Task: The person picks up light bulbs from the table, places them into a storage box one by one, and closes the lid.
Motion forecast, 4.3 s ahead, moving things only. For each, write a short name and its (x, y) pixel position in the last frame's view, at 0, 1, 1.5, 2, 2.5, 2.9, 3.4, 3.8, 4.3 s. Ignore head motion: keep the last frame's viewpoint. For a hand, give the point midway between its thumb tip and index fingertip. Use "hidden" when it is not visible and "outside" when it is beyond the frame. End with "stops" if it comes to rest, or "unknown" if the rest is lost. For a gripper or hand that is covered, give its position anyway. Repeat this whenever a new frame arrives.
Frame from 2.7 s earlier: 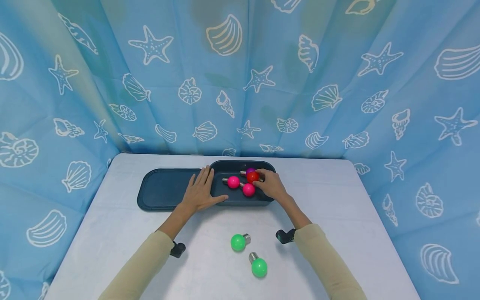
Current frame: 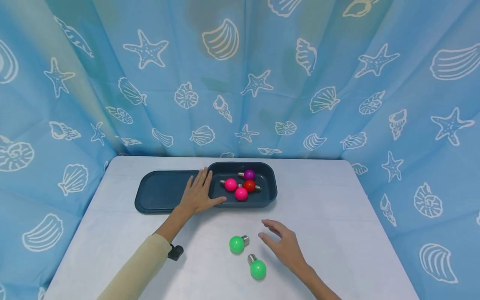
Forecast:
green light bulb: (257, 268) (259, 265) (264, 248) (255, 219) (243, 190) (236, 186) (232, 188) (230, 190) (231, 192)
right hand: (263, 225) (259, 258) (265, 243) (257, 215) (247, 188) (240, 184) (236, 186) stops

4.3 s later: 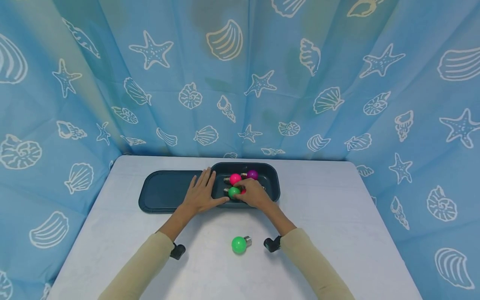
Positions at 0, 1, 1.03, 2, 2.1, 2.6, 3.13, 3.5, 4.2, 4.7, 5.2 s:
green light bulb: (240, 245) (240, 245) (240, 245) (241, 244) (240, 244) (240, 243) (249, 222) (258, 199) (259, 187) (261, 189) (259, 191)
right hand: (238, 189) (245, 203) (245, 205) (241, 240) (241, 240) (242, 239) (250, 219) (260, 197) (261, 186) (264, 187) (261, 190)

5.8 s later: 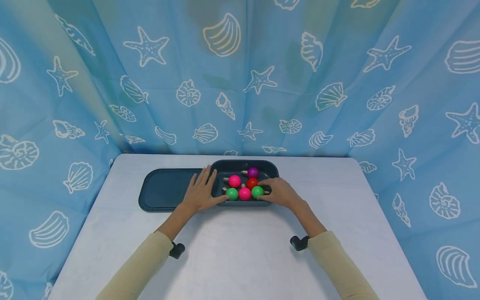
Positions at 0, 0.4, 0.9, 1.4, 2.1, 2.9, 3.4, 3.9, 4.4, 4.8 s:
right hand: (260, 191) (260, 192) (260, 193) (261, 193) (261, 193) (261, 192) (261, 192) (254, 184) (229, 194) (209, 202)

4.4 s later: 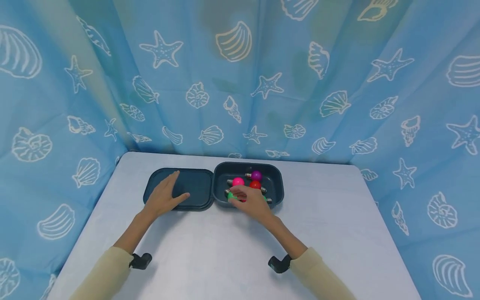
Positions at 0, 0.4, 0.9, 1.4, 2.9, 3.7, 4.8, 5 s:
dark blue box lid: (179, 189) (179, 189) (179, 189) (179, 188) (174, 189) (166, 195) (164, 176) (170, 174)
left hand: (189, 182) (163, 189) (157, 190) (160, 186) (151, 187) (146, 193) (138, 171) (142, 171)
right hand: (233, 194) (213, 202) (203, 196) (199, 184) (203, 182) (202, 190) (208, 168) (214, 166)

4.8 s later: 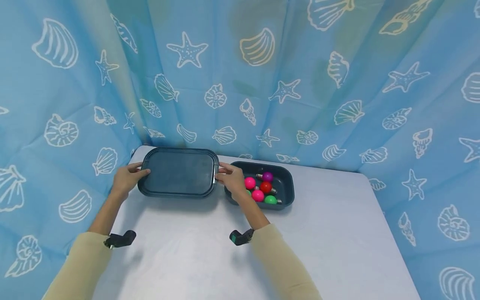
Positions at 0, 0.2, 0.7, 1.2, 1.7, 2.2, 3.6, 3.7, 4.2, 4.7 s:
dark blue box lid: (179, 172) (184, 171) (200, 168) (220, 162) (237, 161) (247, 162) (257, 166) (258, 166) (260, 169) (262, 173)
left hand: (153, 166) (157, 166) (171, 167) (188, 163) (204, 159) (213, 158) (226, 163) (227, 164) (231, 168) (233, 174)
right hand: (222, 168) (227, 165) (244, 162) (265, 158) (281, 159) (290, 164) (296, 169) (297, 170) (298, 174) (297, 182)

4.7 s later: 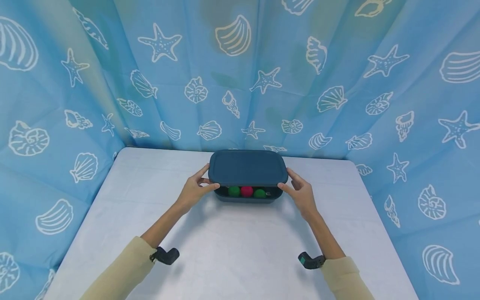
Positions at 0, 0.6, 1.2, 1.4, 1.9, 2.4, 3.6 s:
left hand: (219, 172) (221, 177) (222, 180) stops
right hand: (284, 175) (284, 181) (283, 184) stops

